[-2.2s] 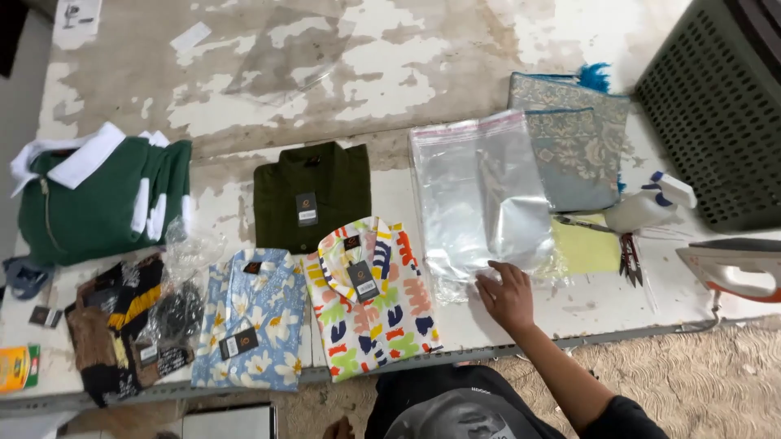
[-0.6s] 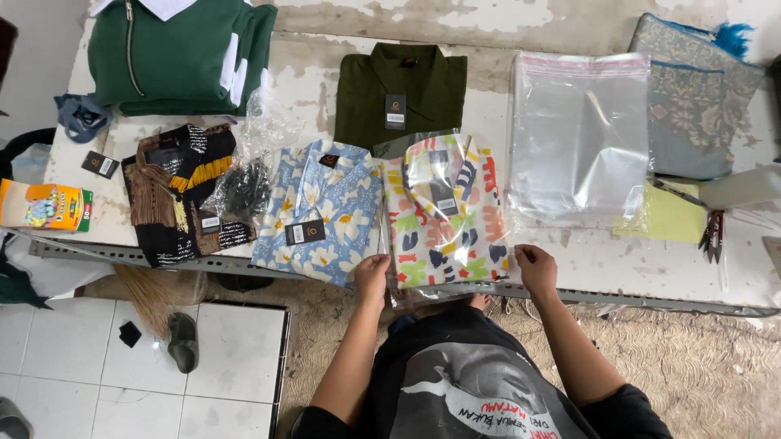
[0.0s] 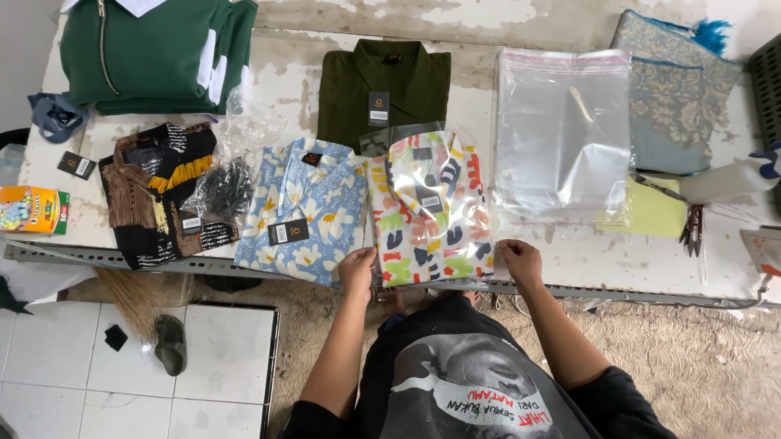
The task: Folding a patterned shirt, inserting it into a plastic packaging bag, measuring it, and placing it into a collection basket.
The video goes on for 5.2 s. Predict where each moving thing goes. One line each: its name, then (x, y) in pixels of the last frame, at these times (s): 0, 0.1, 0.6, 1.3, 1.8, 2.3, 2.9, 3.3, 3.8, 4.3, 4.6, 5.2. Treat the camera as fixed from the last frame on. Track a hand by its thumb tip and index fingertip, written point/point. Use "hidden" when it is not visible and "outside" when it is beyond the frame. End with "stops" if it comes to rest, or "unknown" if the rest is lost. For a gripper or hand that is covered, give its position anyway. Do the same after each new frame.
white shirt with multicolored abstract pattern: (430, 212) (430, 212) (430, 212) (430, 212) (430, 212) (430, 212) (430, 214) (520, 228) (567, 237) (582, 223) stops
clear plastic packaging bag: (432, 210) (433, 209) (432, 209) (425, 216) (375, 227) (380, 220) (389, 207) (399, 191) (415, 173) (437, 179) (449, 157) (439, 189)
left hand: (376, 249)/(375, 249) (375, 250)/(375, 250) (374, 249)/(374, 250) (372, 283)/(362, 273) (316, 300)/(300, 278) (366, 265)/(357, 240) (371, 256)/(362, 237) (410, 238)/(406, 222) (436, 216)/(438, 210) (467, 227)/(457, 216) (471, 220)/(456, 194) (422, 256)/(394, 251)
right hand: (502, 247)/(500, 245) (500, 246)/(498, 246) (498, 248)/(496, 247) (491, 254)/(487, 252) (431, 233)/(428, 226) (456, 203)/(465, 197) (457, 208)/(467, 206) (540, 228)/(547, 212) (579, 220)/(585, 187) (473, 217)/(475, 216) (490, 166)/(476, 155) (434, 240)/(425, 240)

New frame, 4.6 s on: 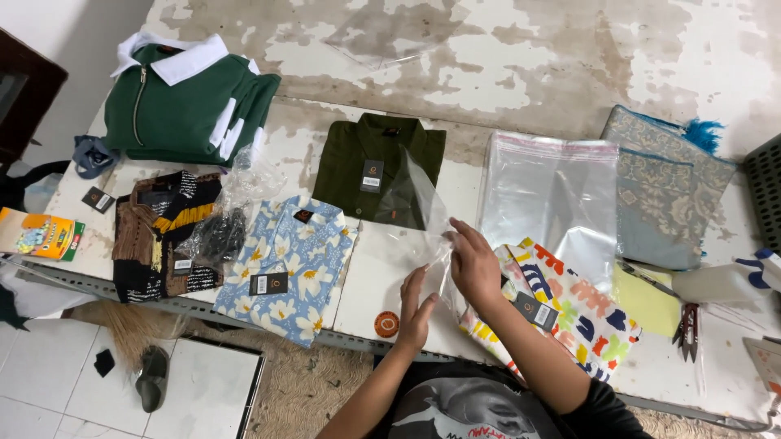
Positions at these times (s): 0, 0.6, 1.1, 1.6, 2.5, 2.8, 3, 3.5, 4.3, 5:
white shirt with multicolored abstract pattern: (549, 315) (549, 315) (549, 315) (536, 323) (498, 322) (493, 309) (494, 297) (494, 291) (484, 291) (466, 289)
clear plastic packaging bag: (421, 232) (417, 258) (406, 271) (399, 268) (395, 241) (394, 236) (394, 236) (401, 232) (391, 239) (387, 236)
left hand: (438, 296)/(428, 267) (395, 323)/(369, 314) (394, 326)/(390, 307) (397, 339)/(388, 315) (423, 291)/(416, 274) (424, 293)/(422, 276) (424, 294)/(421, 274) (417, 312)/(407, 302) (402, 320)/(398, 324) (403, 323)/(401, 328)
right hand: (458, 245)/(445, 233) (403, 310)/(394, 309) (469, 287)/(471, 269) (544, 279)/(557, 271) (471, 290)/(465, 278) (463, 274)/(457, 260) (470, 259)/(469, 245) (459, 340)/(463, 305) (440, 330)/(429, 318) (418, 321)/(417, 314)

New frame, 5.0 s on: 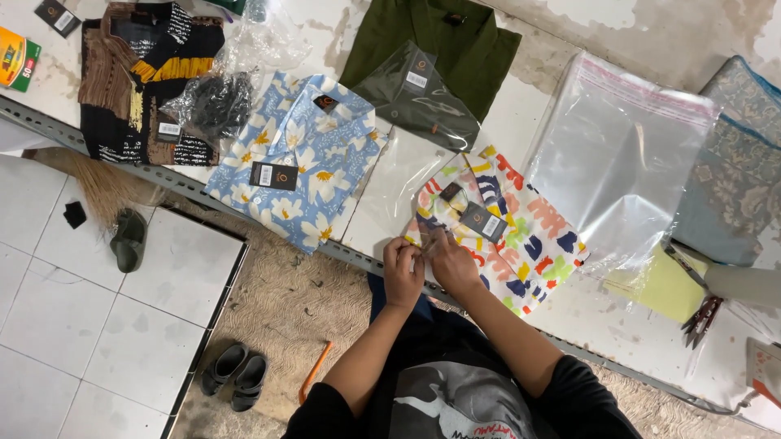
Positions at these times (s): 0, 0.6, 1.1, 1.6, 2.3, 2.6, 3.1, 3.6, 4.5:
white shirt with multicolored abstract pattern: (497, 229) (482, 233) (451, 227) (453, 229) (441, 238) (440, 245) (443, 244) (439, 243) (446, 226)
clear plastic packaging bag: (421, 149) (421, 144) (416, 129) (430, 135) (452, 152) (445, 166) (448, 166) (445, 195) (449, 200)
left hand: (417, 250)/(416, 256) (412, 251)/(414, 259) (377, 240)/(369, 232) (394, 215)/(382, 211) (381, 205)/(380, 198) (380, 230)/(378, 223) (388, 208)/(382, 210) (386, 254)/(380, 243) (397, 258)/(392, 242)
right hand: (432, 250)/(431, 243) (469, 268)/(464, 234) (471, 225)/(469, 211) (504, 175)/(506, 176) (510, 231)/(504, 224) (512, 240)/(513, 233) (508, 222)/(504, 225) (503, 269)/(502, 256) (488, 260)/(496, 249)

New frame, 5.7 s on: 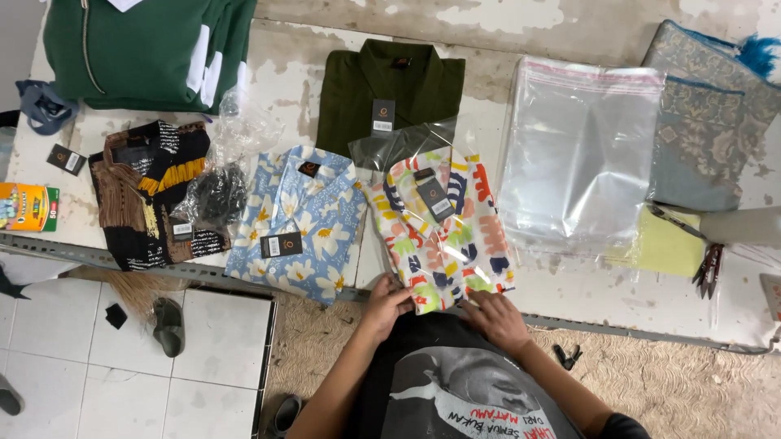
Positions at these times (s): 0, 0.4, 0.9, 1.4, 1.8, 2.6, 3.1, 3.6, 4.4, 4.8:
white shirt with multicolored abstract pattern: (439, 229) (442, 235) (428, 240) (423, 266) (442, 255) (453, 220) (448, 197) (443, 195) (445, 204) (438, 209)
clear plastic packaging bag: (432, 212) (434, 214) (427, 222) (422, 246) (442, 238) (450, 206) (445, 195) (441, 196) (445, 206) (435, 211)
left hand: (413, 288)/(405, 275) (426, 294)/(414, 279) (407, 293)/(406, 284) (359, 281)/(393, 268) (409, 249)/(420, 244) (425, 258)/(431, 254) (429, 265)/(427, 246) (427, 274)/(424, 254) (425, 278)/(427, 248) (425, 284)/(431, 251)
right hand: (465, 305)/(466, 289) (447, 304)/(431, 290) (442, 292)/(420, 280) (441, 324)/(419, 311) (434, 339)/(432, 296) (449, 288)/(427, 253) (438, 270)/(416, 237) (419, 270)/(406, 248) (469, 283)/(479, 253) (438, 280)/(428, 262)

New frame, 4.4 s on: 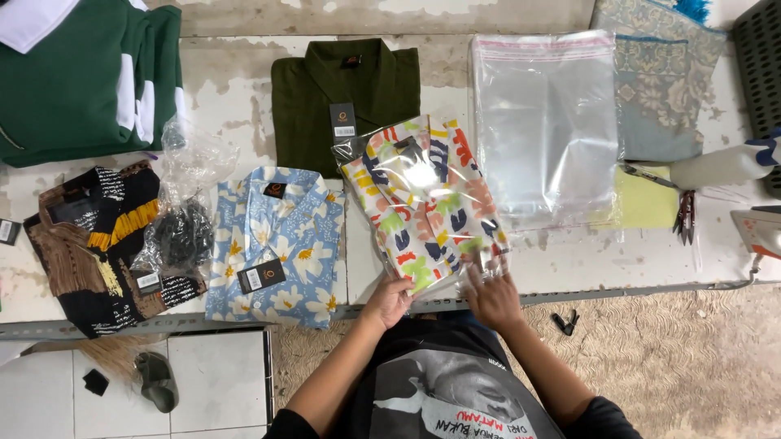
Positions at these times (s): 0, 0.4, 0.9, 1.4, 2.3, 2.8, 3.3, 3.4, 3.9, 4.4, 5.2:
white shirt with multicolored abstract pattern: (423, 205) (418, 213) (408, 230) (422, 219) (418, 216) (424, 214) (424, 214) (425, 213) (424, 215) (430, 216) (431, 211)
clear plastic packaging bag: (423, 207) (415, 216) (408, 235) (425, 221) (419, 219) (419, 216) (420, 216) (420, 215) (419, 216) (430, 216) (431, 211)
left hand: (418, 285)/(414, 253) (420, 293)/(419, 257) (382, 296)/(365, 301) (422, 297)/(395, 295) (434, 294)/(434, 285) (441, 298)/(439, 288) (428, 292)/(427, 284) (426, 293)/(427, 284) (424, 294)/(425, 287) (377, 187)/(391, 179) (380, 176)/(386, 186)
right hand: (462, 281)/(467, 249) (432, 286)/(418, 269) (475, 260)/(483, 255) (509, 249)/(516, 243) (422, 245)/(420, 220) (397, 208)/(397, 203) (392, 201)/(392, 210) (388, 206)/(388, 203) (385, 202)/(397, 201) (395, 213)/(401, 207) (402, 211)/(403, 212)

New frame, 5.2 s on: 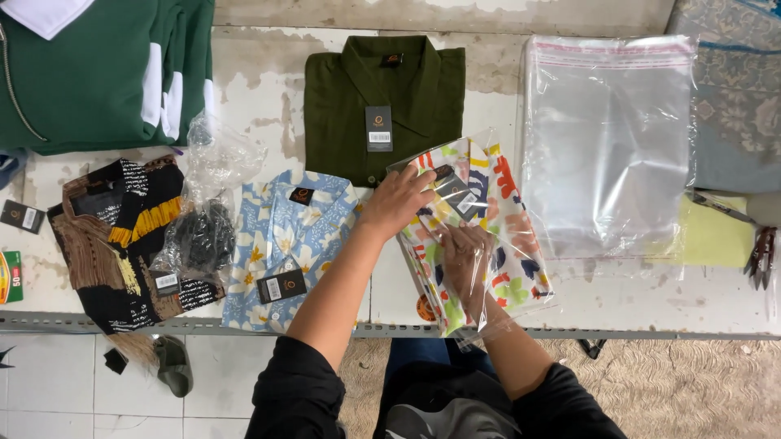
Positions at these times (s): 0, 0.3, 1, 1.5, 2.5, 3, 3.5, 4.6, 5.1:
white shirt with multicolored abstract pattern: (470, 234) (471, 239) (464, 232) (454, 232) (474, 262) (471, 260) (462, 273) (449, 276) (448, 280)
clear plastic packaging bag: (470, 234) (471, 239) (459, 232) (450, 230) (471, 262) (469, 261) (461, 276) (450, 282) (449, 283)
left hand: (416, 192)/(422, 203) (407, 223)/(414, 202) (450, 338)/(452, 331) (453, 338)/(453, 338) (424, 335)/(418, 333) (426, 340)/(426, 328) (378, 319)/(417, 302) (351, 330)/(388, 317) (362, 329)/(403, 322)
right hand: (437, 231)/(437, 231) (430, 279)/(441, 244) (432, 320)/(426, 284) (426, 308)/(420, 277) (442, 324)/(438, 293) (441, 342)/(438, 292) (454, 355)/(437, 313) (426, 355)/(405, 330) (465, 408)/(452, 372)

